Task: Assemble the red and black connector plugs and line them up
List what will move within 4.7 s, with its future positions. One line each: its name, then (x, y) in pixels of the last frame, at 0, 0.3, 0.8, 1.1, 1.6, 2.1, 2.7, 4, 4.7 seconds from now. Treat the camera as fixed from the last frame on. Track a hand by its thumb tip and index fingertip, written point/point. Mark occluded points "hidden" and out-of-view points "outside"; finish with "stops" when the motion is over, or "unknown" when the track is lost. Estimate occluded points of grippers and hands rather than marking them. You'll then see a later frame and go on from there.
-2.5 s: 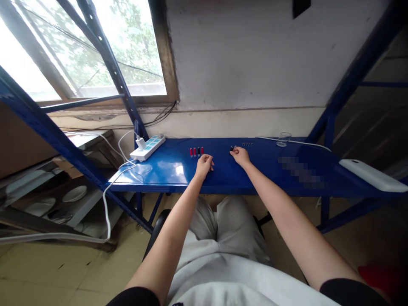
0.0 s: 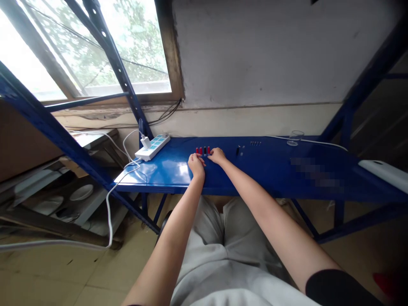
red connector plug: (209, 150) (209, 150) (212, 149) (220, 156) (219, 156) (221, 157) (220, 157) (218, 157) (219, 161)
left hand: (195, 155)/(199, 156) (192, 156)/(197, 157) (192, 156)/(197, 157) (216, 153)/(213, 151) (219, 157)/(217, 155) (220, 158)/(218, 159) (215, 154)/(215, 161) stops
right hand: (209, 157)/(210, 155) (208, 156)/(209, 154) (212, 154)/(212, 153) (221, 159)/(219, 158) (221, 159)/(222, 160) (229, 156)/(225, 155) (225, 154)/(227, 162) (220, 159)/(216, 158) (219, 163)/(216, 163)

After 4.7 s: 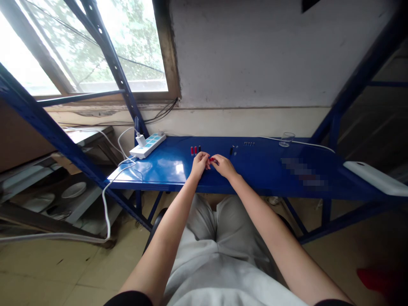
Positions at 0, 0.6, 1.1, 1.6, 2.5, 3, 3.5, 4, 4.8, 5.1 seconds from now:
red connector plug: (212, 160) (229, 156) (234, 154) stops
left hand: (209, 154)/(209, 157) (210, 157)/(210, 159) (210, 157)/(210, 160) (210, 157)/(210, 161) (210, 158)/(210, 161) (210, 157)/(210, 161) (197, 155)/(198, 158) (206, 156)/(202, 144) (202, 153)/(198, 145) (205, 151)/(206, 150)
right hand: (212, 162)/(210, 162) (228, 157)/(230, 157) (233, 157)/(235, 158) (231, 157)/(233, 157) (235, 157)/(237, 158) (234, 157)/(236, 157) (242, 158)/(241, 157) (221, 151)/(220, 151) (216, 158)/(215, 158) (217, 158)/(215, 158)

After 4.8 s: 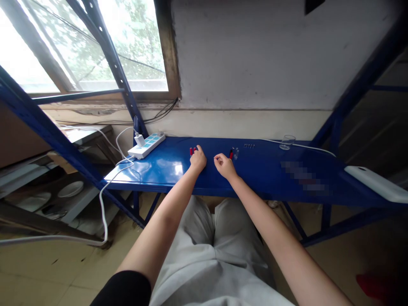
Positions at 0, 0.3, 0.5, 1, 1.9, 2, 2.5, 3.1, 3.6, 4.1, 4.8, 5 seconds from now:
black connector plug: (199, 149) (203, 150) (210, 155) stops
left hand: (202, 154)/(198, 146) (204, 152)/(205, 151) (207, 150)/(208, 151) (207, 153)/(208, 153) (210, 155)/(211, 156) (211, 155)/(211, 156) (210, 154)/(210, 156) (209, 155)/(208, 160) (208, 155)/(207, 159) (209, 155)/(209, 156) (208, 156)/(208, 160) (208, 155)/(207, 161)

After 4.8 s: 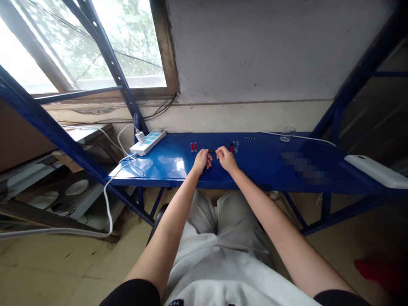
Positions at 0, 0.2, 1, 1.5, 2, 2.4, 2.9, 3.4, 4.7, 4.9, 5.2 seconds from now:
black connector plug: (212, 150) (212, 151) (212, 150) (212, 151) (210, 151) (210, 150) (209, 151) (212, 152) (215, 150) (220, 150) (233, 150)
right hand: (217, 151)/(217, 154) (217, 151)/(217, 154) (218, 150)/(218, 153) (218, 150)/(217, 152) (217, 151)/(217, 149) (216, 152)/(215, 150) (218, 150)/(217, 150) (214, 154)/(214, 154) (215, 154)/(216, 154) (218, 154)/(220, 155) (232, 155)/(234, 156)

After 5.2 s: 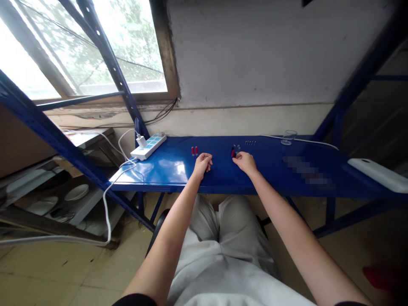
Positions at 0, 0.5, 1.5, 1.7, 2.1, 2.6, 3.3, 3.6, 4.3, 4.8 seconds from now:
red connector plug: (196, 150) (196, 150) (196, 150) (196, 150) (196, 150) (196, 150) (195, 148) (195, 148) (210, 155) (211, 154)
left hand: (212, 156)/(210, 157) (212, 157)/(211, 157) (212, 157)/(211, 157) (213, 157)/(211, 158) (199, 156)/(198, 154) (193, 156)/(191, 147) (199, 153)/(194, 145) (200, 153)/(199, 149) (206, 153)/(208, 154) (208, 153)/(210, 154)
right hand: (234, 159)/(235, 160) (233, 158)/(235, 159) (237, 158)/(239, 160) (237, 159)/(239, 160) (239, 161)/(240, 160) (222, 156)/(219, 155) (220, 156)/(216, 154) (219, 157)/(215, 155) (218, 155)/(216, 158) (218, 154)/(217, 159)

